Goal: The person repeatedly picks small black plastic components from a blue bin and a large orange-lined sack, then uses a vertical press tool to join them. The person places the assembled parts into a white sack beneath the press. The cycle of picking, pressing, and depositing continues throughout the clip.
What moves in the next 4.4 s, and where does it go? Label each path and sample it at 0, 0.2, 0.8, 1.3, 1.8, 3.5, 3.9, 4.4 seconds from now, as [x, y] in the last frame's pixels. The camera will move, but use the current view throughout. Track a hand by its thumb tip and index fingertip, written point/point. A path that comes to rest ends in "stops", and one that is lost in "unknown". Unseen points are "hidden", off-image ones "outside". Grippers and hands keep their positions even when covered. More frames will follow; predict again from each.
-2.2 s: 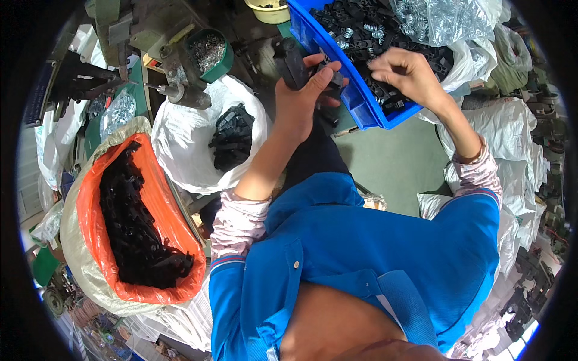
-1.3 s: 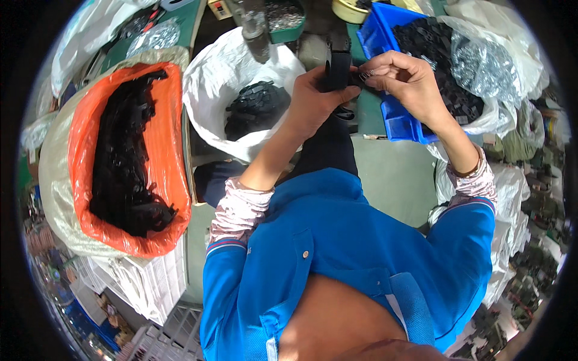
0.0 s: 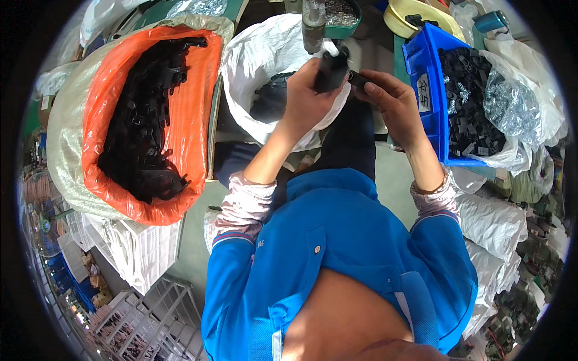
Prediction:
long black plastic lever: [331, 72] [329, 71] [312, 81] [333, 99] [343, 96] [328, 58] [303, 57] [299, 46]
small black plastic slider: [359, 81] [357, 79] [371, 62] [364, 64] [357, 75] hidden hidden hidden
black plastic hinge piece: hidden hidden hidden hidden hidden [400, 9] [341, 28] [331, 27]
left hand: [344, 77]/[341, 67] [341, 77]/[338, 71] [319, 73]/[327, 67] [339, 105]/[345, 84] [350, 103]/[349, 83] [328, 66]/[316, 70] [313, 67]/[297, 68] [307, 56]/[293, 57]
right hand: [368, 86]/[361, 75] [367, 86]/[362, 72] [387, 64]/[377, 52] [380, 59]/[373, 52] [367, 75]/[361, 70] [413, 14]/[402, 2] [349, 30]/[336, 20] [338, 35]/[330, 22]

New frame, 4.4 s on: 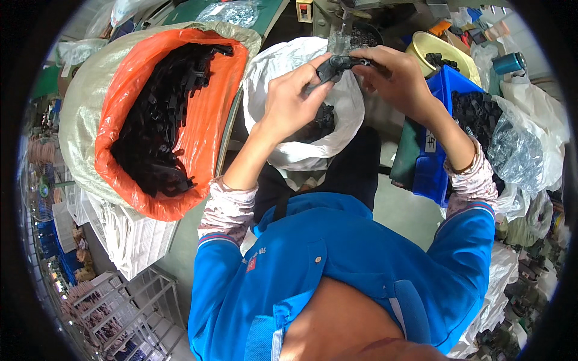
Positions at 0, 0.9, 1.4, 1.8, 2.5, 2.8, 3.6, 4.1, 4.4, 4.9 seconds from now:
long black plastic lever: [321, 76] [324, 35] [315, 34] [318, 37] hidden hidden hidden hidden hidden hidden
black plastic hinge piece: [354, 62] [357, 31] [352, 33] [355, 35] hidden hidden hidden hidden hidden hidden
long black plastic lever: hidden hidden hidden hidden hidden hidden [252, 117] [316, 97] [357, 149] [374, 112]
left hand: [327, 87]/[313, 86] [330, 46]/[324, 31] [320, 45]/[304, 38] [318, 47]/[302, 41] [180, 153]/[178, 139] [159, 144]/[157, 136] [242, 131]/[245, 123] [283, 121]/[282, 117] [339, 170]/[344, 143] [395, 133]/[391, 127]
right hand: [359, 72]/[353, 58] [359, 35]/[356, 28] [365, 22]/[358, 25] [357, 41]/[355, 32] [369, 29]/[370, 23] [369, 30]/[371, 27] [341, 15]/[338, 12] [355, 72]/[346, 68] [379, 132]/[374, 128] [454, 119]/[459, 120]

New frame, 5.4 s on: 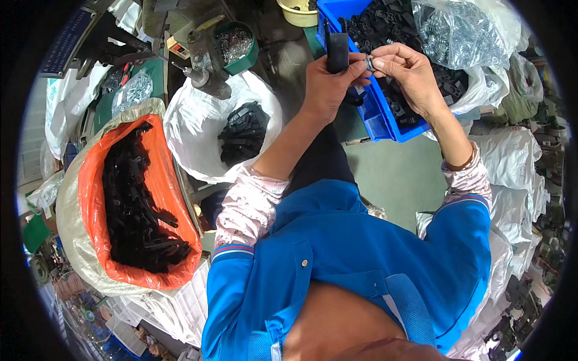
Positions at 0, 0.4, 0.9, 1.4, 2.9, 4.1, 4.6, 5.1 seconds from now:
long black plastic lever: [338, 56] [349, 45] [378, 32] [389, 34] [211, 109] [245, 115] [253, 107] [263, 100]
small metal spring: [369, 63] [376, 58] [398, 56] [404, 53] [223, 93] hidden hidden hidden
small black plastic slider: hidden hidden hidden hidden [239, 86] [251, 67] [256, 79] [272, 79]
left hand: [363, 62]/[362, 55] [372, 51]/[371, 57] [396, 45]/[390, 54] [406, 47]/[402, 43] [228, 101]/[225, 95] [243, 116]/[246, 95] [252, 109]/[253, 90] [270, 105]/[261, 100]
right hand: [378, 61]/[373, 54] [381, 60]/[377, 49] [404, 56]/[404, 43] [411, 55]/[408, 42] [250, 79]/[240, 72] [253, 52]/[250, 50] [259, 66]/[259, 65] [282, 62]/[279, 63]

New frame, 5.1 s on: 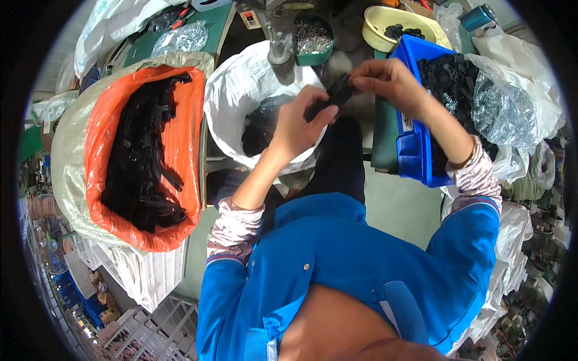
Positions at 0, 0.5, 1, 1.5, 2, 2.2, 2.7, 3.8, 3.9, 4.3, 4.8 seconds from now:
long black plastic lever: [327, 102] [292, 120] [296, 116] [298, 91] [277, 93] [277, 94] [275, 88] [262, 41] [260, 45] [262, 41] [258, 48]
black plastic hinge piece: hidden hidden [399, 14] [348, 67] [309, 61] [310, 67] [305, 65] [298, 26] [297, 31] [306, 29] [293, 34]
left hand: [332, 109]/[324, 100] [292, 121]/[286, 124] [297, 113]/[290, 120] [307, 91]/[292, 94] [286, 100]/[273, 105] [289, 102]/[275, 106] [285, 98]/[269, 98] [268, 52]/[251, 45] [269, 54]/[249, 49] [264, 54]/[247, 47] [263, 57]/[246, 51]
right hand: [360, 75]/[355, 75] [402, 33]/[402, 27] [408, 12]/[403, 11] [351, 50]/[334, 50] [318, 63]/[306, 53] [315, 75]/[305, 64] [312, 72]/[296, 55] [295, 36]/[291, 26] [296, 37]/[292, 28] [309, 22]/[306, 19] [316, 36]/[314, 23]

